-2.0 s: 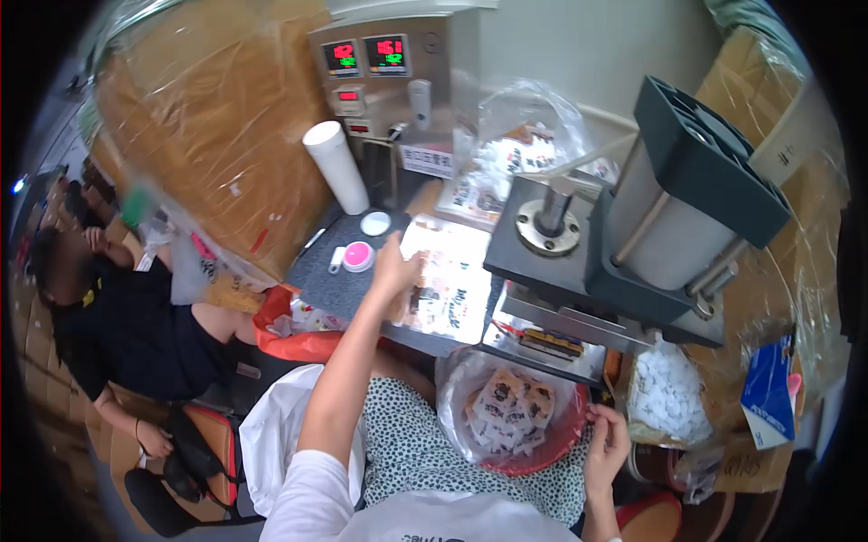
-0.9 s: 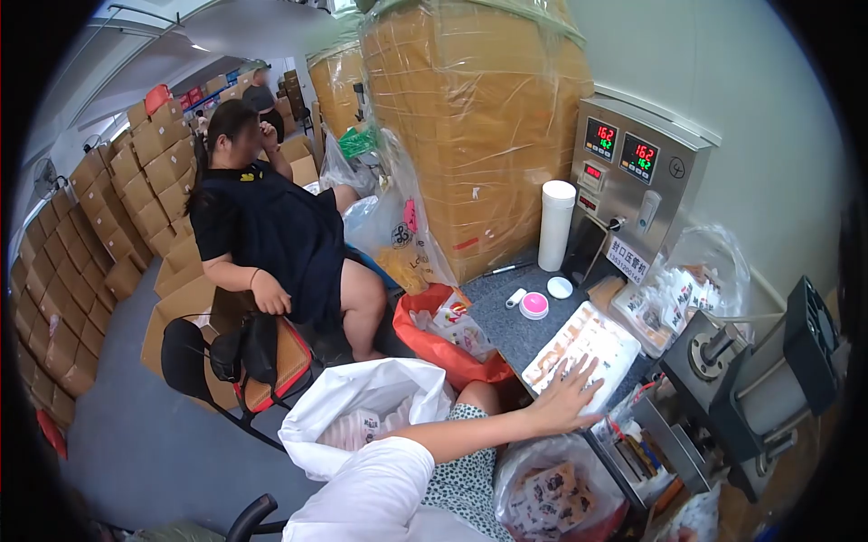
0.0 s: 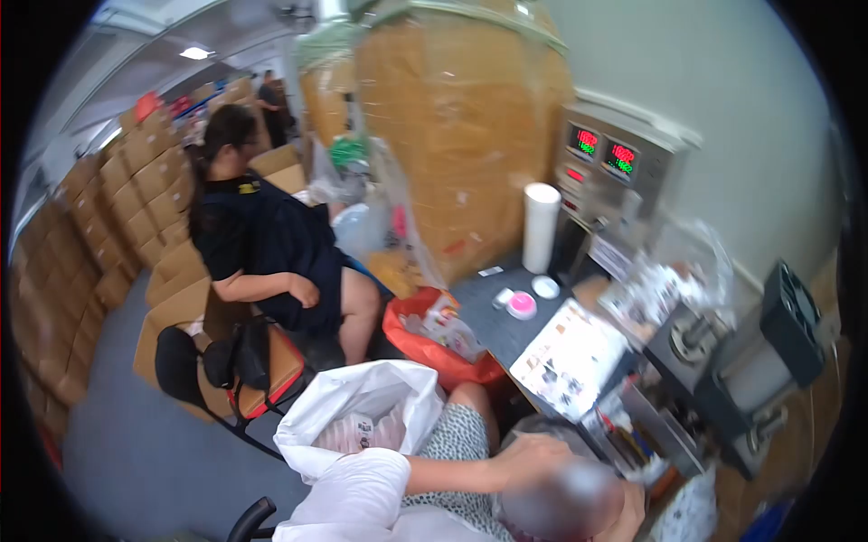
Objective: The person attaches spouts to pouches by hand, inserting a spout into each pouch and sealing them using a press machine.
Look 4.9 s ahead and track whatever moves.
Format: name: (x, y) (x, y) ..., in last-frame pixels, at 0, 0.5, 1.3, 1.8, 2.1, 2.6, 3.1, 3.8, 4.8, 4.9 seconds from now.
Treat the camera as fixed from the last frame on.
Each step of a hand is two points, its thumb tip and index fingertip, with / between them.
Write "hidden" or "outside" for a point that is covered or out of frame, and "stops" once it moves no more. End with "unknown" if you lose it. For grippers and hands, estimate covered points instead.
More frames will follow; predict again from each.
printed pouch: (561, 435) (586, 475) (600, 475) (605, 475) (605, 475) hidden hidden hidden hidden hidden
printed pouch: (564, 371) (564, 371) (564, 371) (561, 388) (567, 418) (615, 479) (632, 464) (632, 464) hidden hidden
printed pouch: hidden hidden hidden hidden (586, 381) (586, 381) (578, 381) (586, 468) (596, 472) (596, 472)
printed pouch: hidden hidden hidden hidden hidden hidden hidden (590, 380) (572, 400) (567, 403)
white plastic spout: hidden (623, 484) (638, 443) hidden hidden hidden hidden hidden hidden hidden
white plastic spout: hidden hidden hidden hidden (664, 493) (636, 461) (640, 458) (645, 453) hidden hidden
left hand: (553, 463)/(568, 454) (558, 470)/(574, 467) (614, 463)/(608, 469) (562, 425)/(578, 392) (544, 429)/(562, 423) (589, 478)/(588, 477) (597, 414)/(599, 388) (562, 468)/(584, 463) (542, 417)/(568, 398) (537, 415)/(560, 403)
right hand: (602, 491)/(610, 484) (622, 496)/(630, 486) (656, 513)/(667, 503) (664, 517)/(673, 510) (662, 498)/(666, 492) (634, 478)/(646, 467) (663, 516)/(673, 507) (616, 484)/(628, 469) (665, 520)/(677, 513) (667, 523)/(676, 517)

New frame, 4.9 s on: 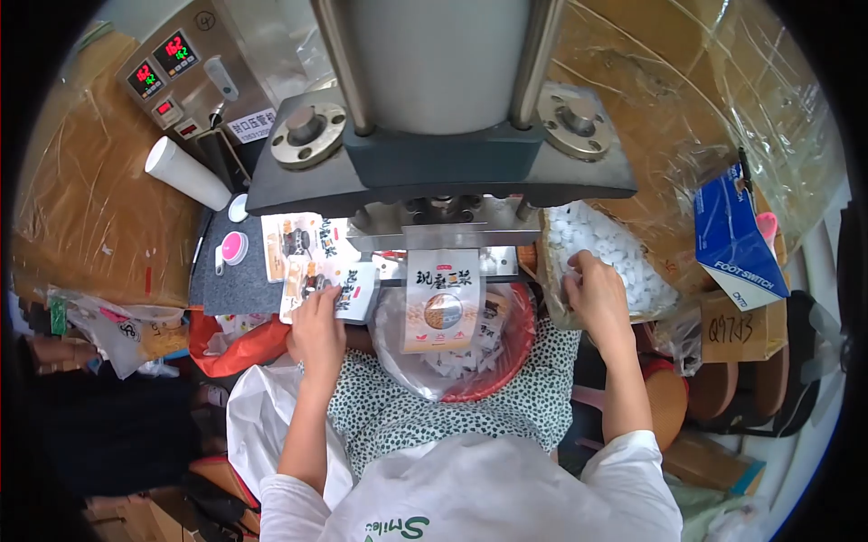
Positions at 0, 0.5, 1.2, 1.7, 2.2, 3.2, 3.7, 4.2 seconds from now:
printed pouch: (328, 291) (388, 312) (441, 310) (443, 306) (443, 306) hidden hidden hidden
printed pouch: (308, 241) (308, 241) (308, 241) (328, 269) (379, 319) (443, 300) (443, 300) hidden
printed pouch: hidden hidden hidden hidden (309, 246) (326, 260) (383, 315) (442, 330)
white plastic spout: (570, 274) (466, 300) (443, 245) (442, 256) (440, 270) hidden hidden hidden
white plastic spout: hidden hidden hidden (561, 267) (454, 307) (444, 269) (439, 250) hidden
white plastic spout: hidden hidden hidden hidden hidden hidden (462, 307) (455, 276)
left hand: (331, 318)/(334, 290) (363, 340)/(373, 315) (437, 286)/(443, 289) (363, 308)/(347, 269) (360, 338)/(369, 318) (373, 304)/(352, 262) (370, 343)/(382, 318) (434, 327)/(435, 322)
right hand: (574, 279)/(577, 266) (465, 308)/(469, 288) (507, 291)/(511, 271) (565, 275)/(563, 261) (455, 319)/(453, 299) (562, 288)/(562, 274) (469, 310)/(469, 298) (470, 288)/(475, 266)

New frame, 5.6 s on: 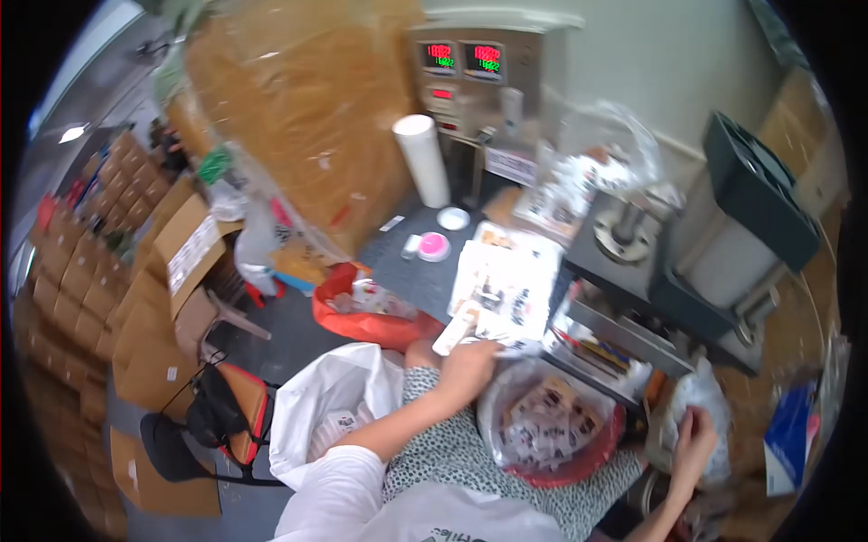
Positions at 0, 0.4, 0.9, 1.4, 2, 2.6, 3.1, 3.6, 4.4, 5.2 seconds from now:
printed pouch: (486, 329) (566, 385) (593, 405) (603, 390) (603, 390) hidden hidden hidden hidden hidden
printed pouch: hidden (515, 305) (515, 305) (507, 314) (561, 396) (567, 410) (580, 398) (580, 398) hidden hidden
printed pouch: hidden hidden hidden hidden (521, 295) (521, 295) (522, 293) (511, 379) (558, 443) (554, 449)
white plastic spout: hidden (605, 396) (612, 358) (614, 363) (618, 370) hidden hidden hidden hidden hidden
white plastic spout: hidden hidden hidden (671, 414) (594, 400) (604, 363) hidden hidden hidden hidden
white plastic spout: hidden hidden hidden hidden hidden hidden hidden (619, 424) (589, 433) hidden
left hand: (492, 357)/(497, 350) (519, 392)/(540, 379) (585, 386)/(580, 393) (514, 361)/(521, 323) (527, 400)/(549, 389) (574, 399)/(570, 399) (532, 325)/(516, 289) (507, 387)/(516, 374) (534, 434)/(538, 423) (533, 444)/(534, 436)
right hand: (686, 417)/(687, 412) (612, 411)/(614, 396) (645, 403)/(653, 388) (669, 420)/(675, 404) (601, 408)/(606, 392) (632, 399)/(649, 376) (672, 427)/(676, 418) (616, 427)/(627, 419) (585, 437)/(594, 423) (581, 441)/(589, 431)

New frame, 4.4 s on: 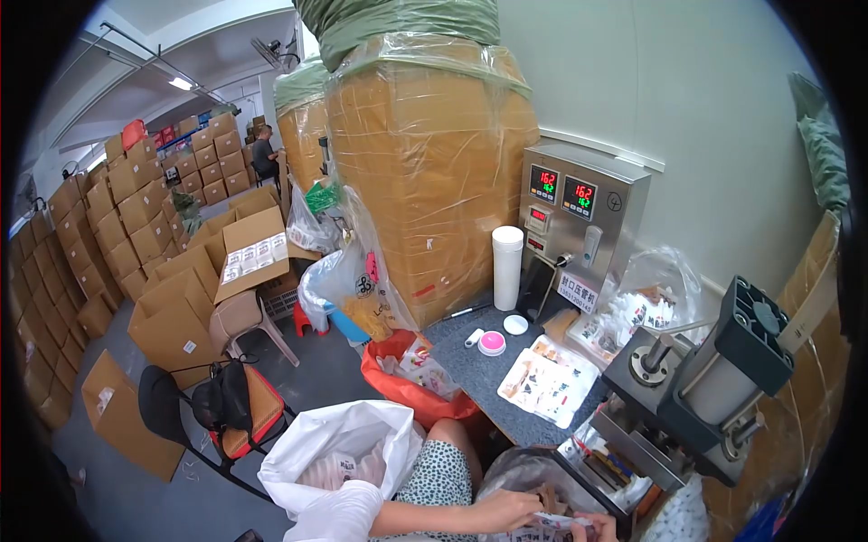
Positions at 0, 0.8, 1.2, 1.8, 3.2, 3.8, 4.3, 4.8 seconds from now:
printed pouch: (556, 520) (549, 527) (546, 528) stops
left hand: (531, 519)/(537, 511) (526, 528)/(528, 522) (525, 530)/(529, 526) stops
right hand: (578, 524)/(588, 515) (572, 529)/(581, 524) (569, 528)/(576, 523) stops

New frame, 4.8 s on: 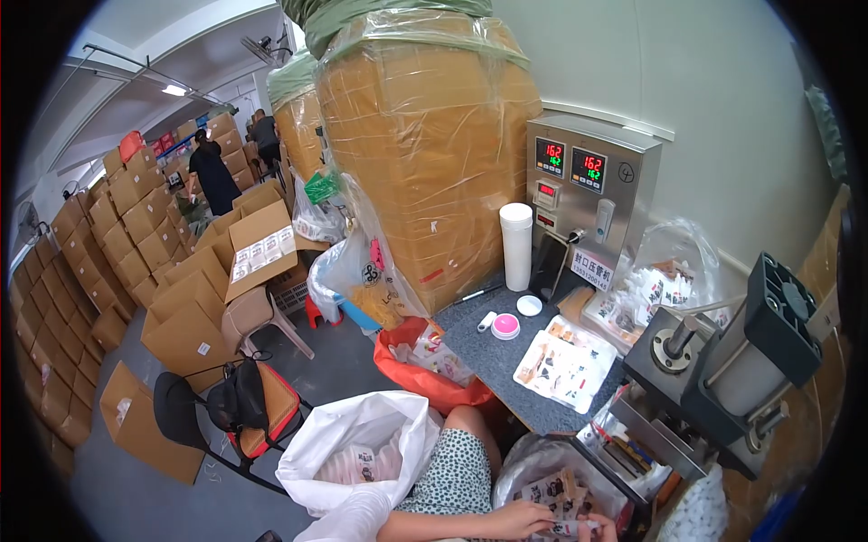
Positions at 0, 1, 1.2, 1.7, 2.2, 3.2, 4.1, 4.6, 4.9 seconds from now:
printed pouch: (563, 527) (604, 488) (605, 487) (607, 485) (607, 485) hidden hidden hidden hidden
printed pouch: (560, 370) (560, 370) (560, 370) (563, 379) (547, 420) (606, 489) (634, 472) hidden hidden
printed pouch: hidden hidden hidden hidden (572, 383) (572, 383) (574, 471) (603, 501) (604, 486)
white plastic spout: hidden hidden hidden hidden (706, 498) (654, 452) (649, 453) hidden hidden
white plastic spout: hidden hidden hidden hidden hidden hidden (613, 476) (629, 496) (637, 450)
left hand: (542, 528)/(550, 522) (612, 471)/(608, 479) unknown
right hand: (584, 525)/(589, 516) (632, 541)/(632, 538) (624, 541)/(624, 538) (680, 517)/(691, 505) (694, 511)/(697, 507) (658, 509)/(667, 497) (614, 499)/(624, 477) (629, 502)/(642, 484) (649, 506)/(664, 490)

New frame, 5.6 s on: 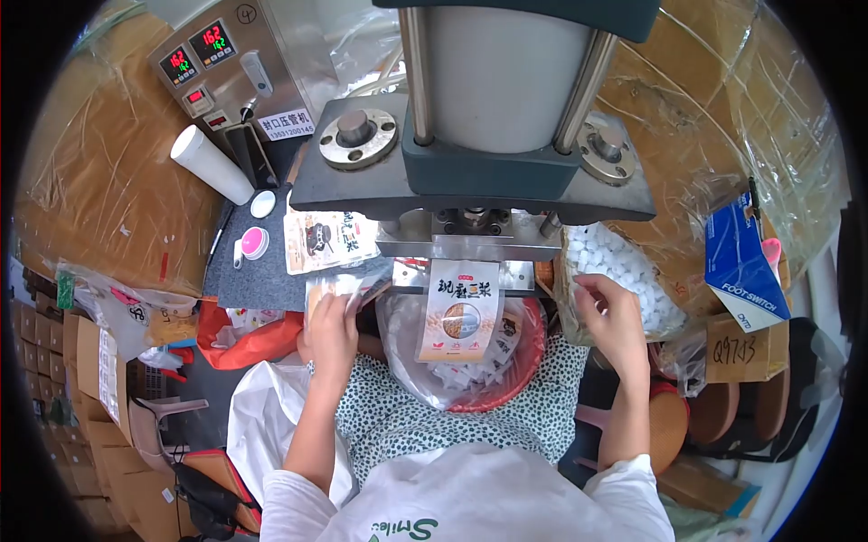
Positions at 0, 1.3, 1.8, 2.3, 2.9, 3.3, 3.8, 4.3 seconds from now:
printed pouch: (349, 289) (461, 311) (461, 311) hidden hidden hidden hidden hidden
printed pouch: (331, 240) (341, 256) (352, 299) (437, 334) (483, 326) (470, 314) (468, 322) (468, 322)
printed pouch: hidden hidden (329, 229) (329, 229) (329, 229) (329, 229) (323, 238) (342, 286)
white plastic spout: (578, 283) hidden (464, 272) hidden hidden hidden hidden hidden
white plastic spout: hidden hidden (582, 283) (467, 327) (494, 306) hidden hidden hidden
white plastic spout: hidden hidden hidden hidden hidden hidden (599, 304) (589, 281)
left hand: (356, 311)/(348, 295) (384, 293)/(361, 257) (352, 321)/(354, 306) (413, 350)/(425, 332) (460, 348)/(458, 336) (460, 286)/(465, 290) (371, 232)/(352, 211) (356, 313)/(350, 288)
right hand: (578, 296)/(578, 286) (596, 299)/(598, 282) (580, 294)/(587, 277) (475, 332)/(469, 314) (493, 321)/(496, 293) (534, 316)/(541, 293) (598, 314)/(605, 302) (587, 291)/(590, 279)

